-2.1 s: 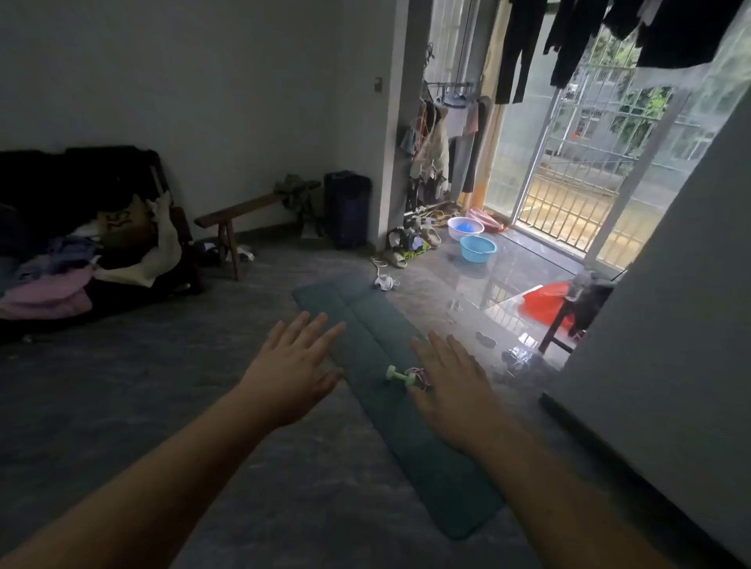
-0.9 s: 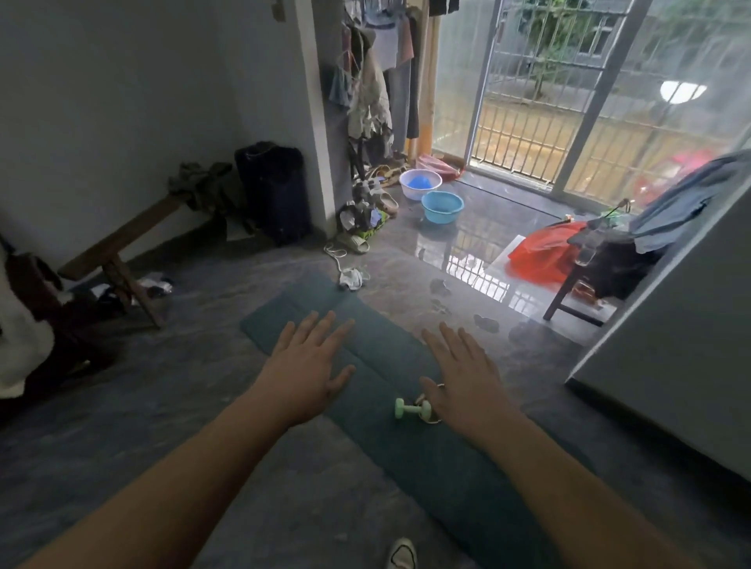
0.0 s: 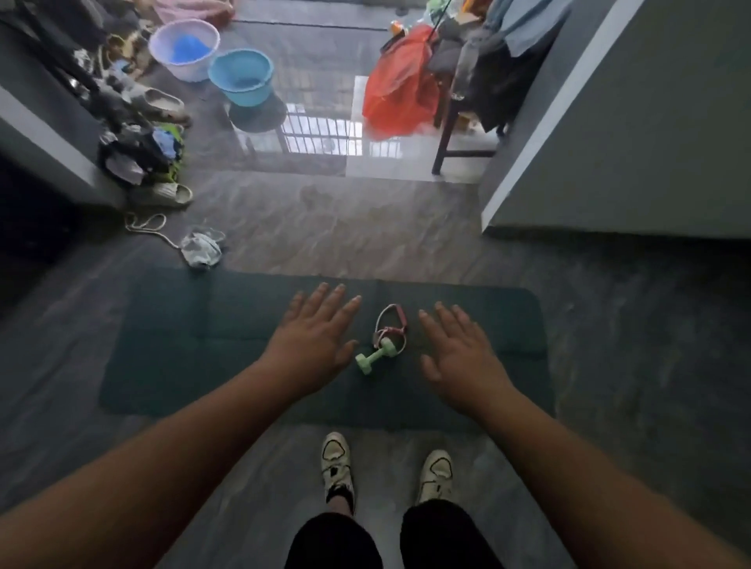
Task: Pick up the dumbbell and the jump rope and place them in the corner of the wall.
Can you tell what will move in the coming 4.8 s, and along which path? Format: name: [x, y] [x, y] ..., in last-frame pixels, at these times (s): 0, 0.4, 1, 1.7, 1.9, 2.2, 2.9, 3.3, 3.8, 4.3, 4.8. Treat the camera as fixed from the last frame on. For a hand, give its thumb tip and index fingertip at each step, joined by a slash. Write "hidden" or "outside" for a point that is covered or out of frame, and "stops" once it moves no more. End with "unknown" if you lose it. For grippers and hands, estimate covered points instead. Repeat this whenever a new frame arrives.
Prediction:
light green dumbbell: [375, 355] [375, 355] [379, 352] [371, 357] [375, 351] [386, 333] outside outside outside outside outside
pink jump rope: [392, 327] [392, 327] [388, 327] [397, 338] [410, 330] [458, 321] outside outside outside outside outside
left hand: [356, 338]/[357, 289] [374, 338]/[373, 312] [379, 358]/[379, 343] [370, 362]/[369, 348] [375, 360]/[372, 346] [390, 343]/[383, 320] [730, 429]/[747, 399] outside outside outside outside
right hand: [423, 354]/[424, 305] [410, 347]/[410, 321] [392, 336]/[397, 315] [404, 345]/[407, 341] [415, 338]/[420, 334] [462, 342]/[471, 328] outside outside outside outside outside

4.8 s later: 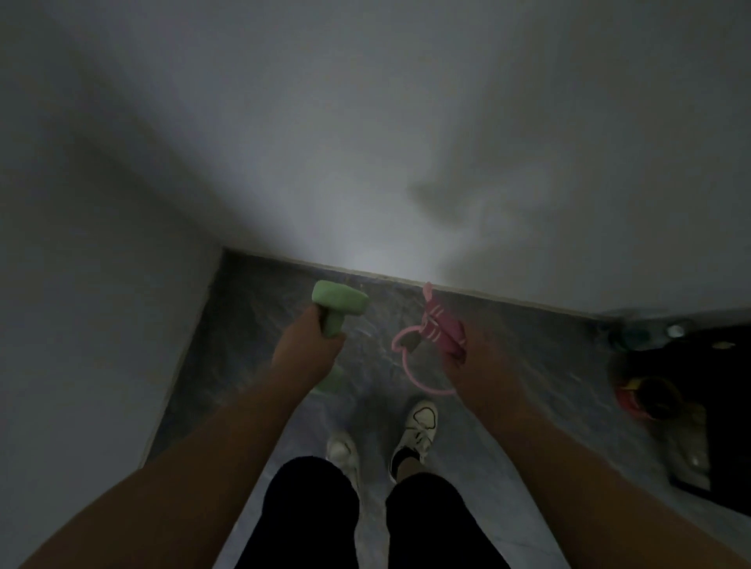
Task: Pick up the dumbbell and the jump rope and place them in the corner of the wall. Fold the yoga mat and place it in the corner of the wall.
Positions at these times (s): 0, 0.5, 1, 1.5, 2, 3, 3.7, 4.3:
light green dumbbell: [331, 330] [359, 297] [363, 299] [364, 293] [361, 295] [361, 295] [361, 295] hidden
pink jump rope: [432, 340] [410, 318] [414, 308] [420, 309] [408, 306] stops
left hand: [344, 333]/[332, 313] [363, 303]/[361, 294] [366, 302]/[366, 294] [362, 294]/[370, 289] [362, 299]/[371, 290] [273, 193]/[271, 147] [83, 227]/[17, 152] unknown
right hand: [446, 355]/[452, 338] [406, 316]/[412, 305] [407, 307]/[412, 300] [417, 307]/[429, 298] [419, 312]/[431, 298] [336, 216]/[363, 182] [229, 185]/[238, 84] unknown

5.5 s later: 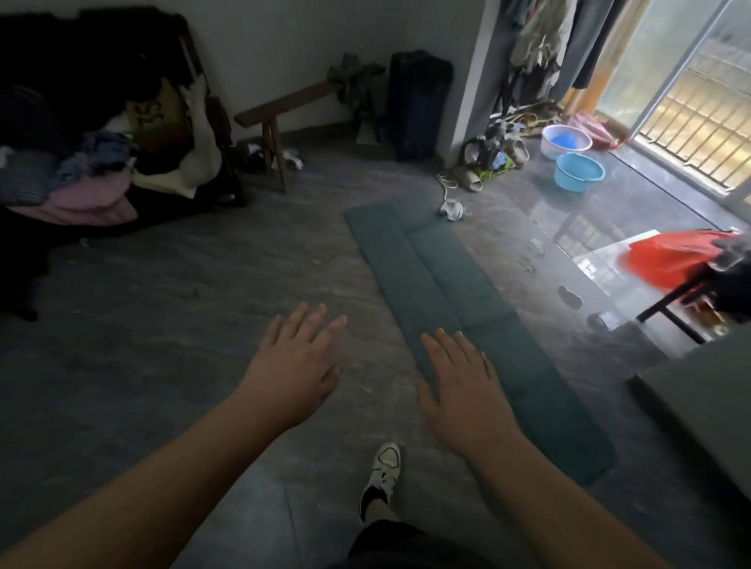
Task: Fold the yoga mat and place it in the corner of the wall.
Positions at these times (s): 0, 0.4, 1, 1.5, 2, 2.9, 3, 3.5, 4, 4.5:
green yoga mat: [464, 323] [464, 323] [464, 323] [464, 323] [464, 323] [464, 323] [464, 323] [449, 308] [461, 298] [472, 300]
left hand: [339, 364]/[341, 312] [314, 231]/[315, 195] [361, 140]/[374, 131] [431, 161]/[449, 150] [440, 234]/[456, 230] [399, 308]/[417, 307] [400, 307]/[417, 307] [402, 308]/[419, 310] [443, 277]/[447, 276] [468, 272]/[483, 264]
right hand: [421, 378]/[429, 331] [375, 243]/[381, 211] [390, 165]/[412, 153] [451, 184]/[473, 185] [452, 259]/[469, 259] [409, 343]/[426, 335] [410, 344]/[426, 333] [427, 333]/[427, 331] [459, 305]/[466, 297] [467, 299]/[479, 285]

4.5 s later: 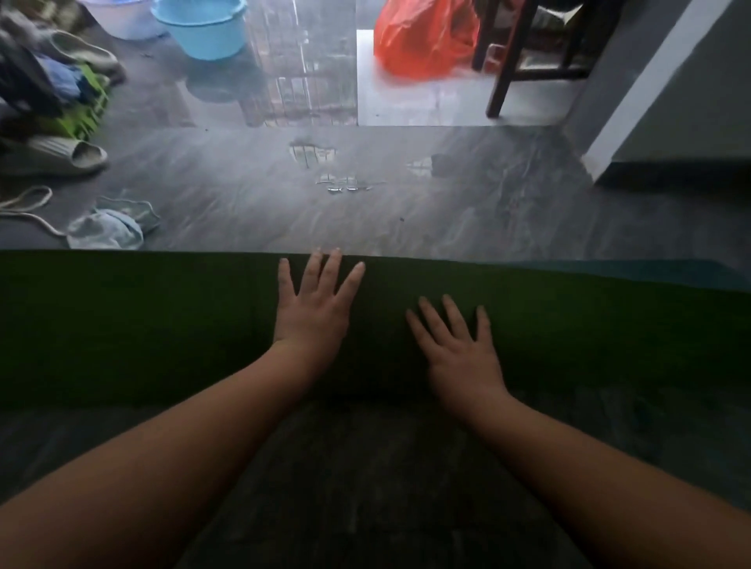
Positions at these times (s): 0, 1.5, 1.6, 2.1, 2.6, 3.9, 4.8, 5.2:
green yoga mat: [375, 328] [372, 323] [374, 326] [376, 385] [385, 391] [493, 380] [551, 373] [500, 378]
left hand: [346, 310]/[356, 254] [318, 391]/[355, 350] [314, 396]/[355, 355] [323, 479]/[372, 428] [410, 471]/[423, 414] [560, 457]/[609, 427] [604, 442]/[633, 390] [515, 433]/[529, 382]
right hand: [428, 361]/[410, 304] [459, 383]/[416, 347] [465, 389]/[419, 353] [497, 459]/[444, 417] [510, 445]/[504, 401] [675, 438]/[688, 438] outside [713, 439]/[713, 435]

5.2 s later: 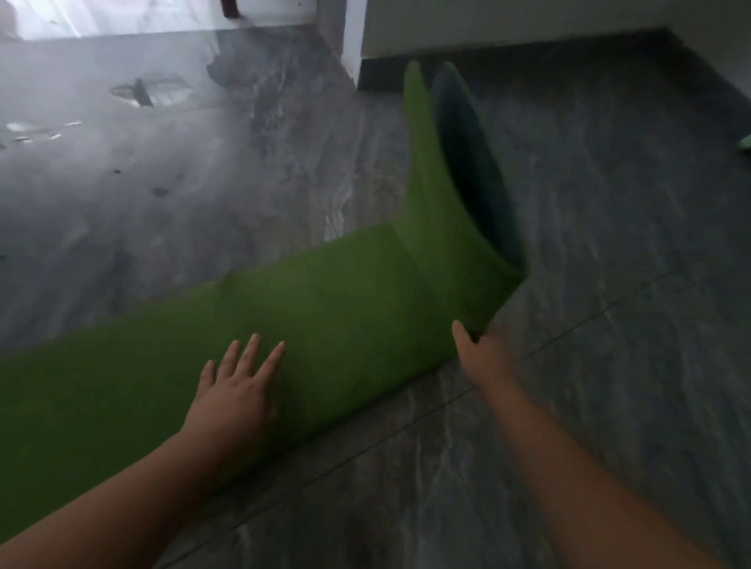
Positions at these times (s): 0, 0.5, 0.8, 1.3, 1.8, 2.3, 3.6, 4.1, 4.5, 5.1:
green yoga mat: [270, 334] [130, 419] [118, 425] [145, 410] [146, 404] [148, 405] outside outside outside outside
left hand: [278, 395]/[280, 333] [212, 484]/[207, 423] [208, 484]/[203, 425] [277, 414]/[249, 375] [258, 376]/[253, 388] [255, 419]/[254, 394] [59, 415]/outside [195, 399]/[122, 317] [11, 403]/[37, 359] outside
right hand: [456, 326]/[462, 320] [385, 411]/[366, 349] [306, 474]/[271, 412] [318, 436]/[318, 395] [331, 433]/[324, 401] [322, 459]/[287, 418] [243, 309]/[253, 234] [126, 317]/[141, 266] [100, 424]/[141, 340] [3, 547]/outside

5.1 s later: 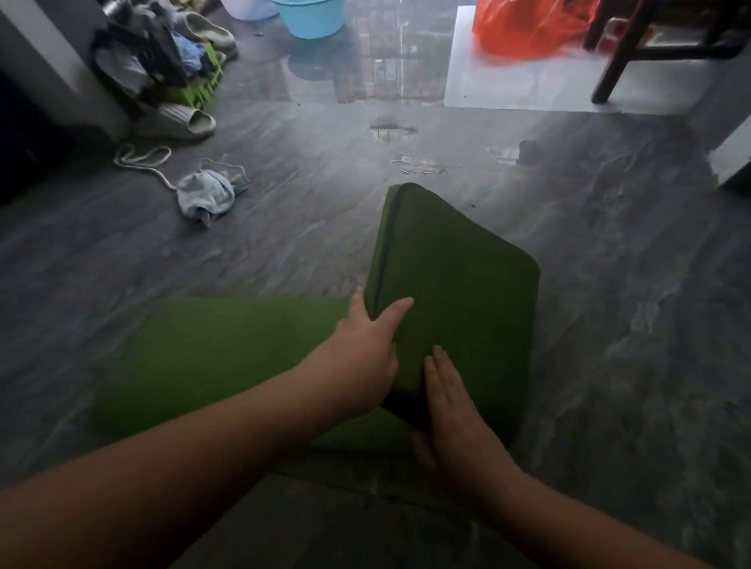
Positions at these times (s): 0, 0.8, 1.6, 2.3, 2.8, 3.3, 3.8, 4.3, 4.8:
green yoga mat: [375, 334] [291, 364] [291, 357] [291, 356] [292, 356] [289, 363] [286, 366] [285, 364] [326, 246]
left hand: [394, 343]/[412, 291] [276, 436]/[292, 381] [272, 423]/[317, 392] [287, 436]/[283, 351] [286, 398]/[261, 368] [283, 408]/[264, 391] [250, 423]/[251, 384] [226, 432]/[237, 372] [303, 288]/[288, 234]
right hand: [415, 429]/[427, 358] [394, 480]/[395, 433] [436, 451]/[415, 388] [442, 418]/[467, 376] [440, 416]/[473, 403] [431, 424]/[443, 363] [291, 440]/[281, 386] [305, 423]/[280, 367] [356, 309]/[364, 239]

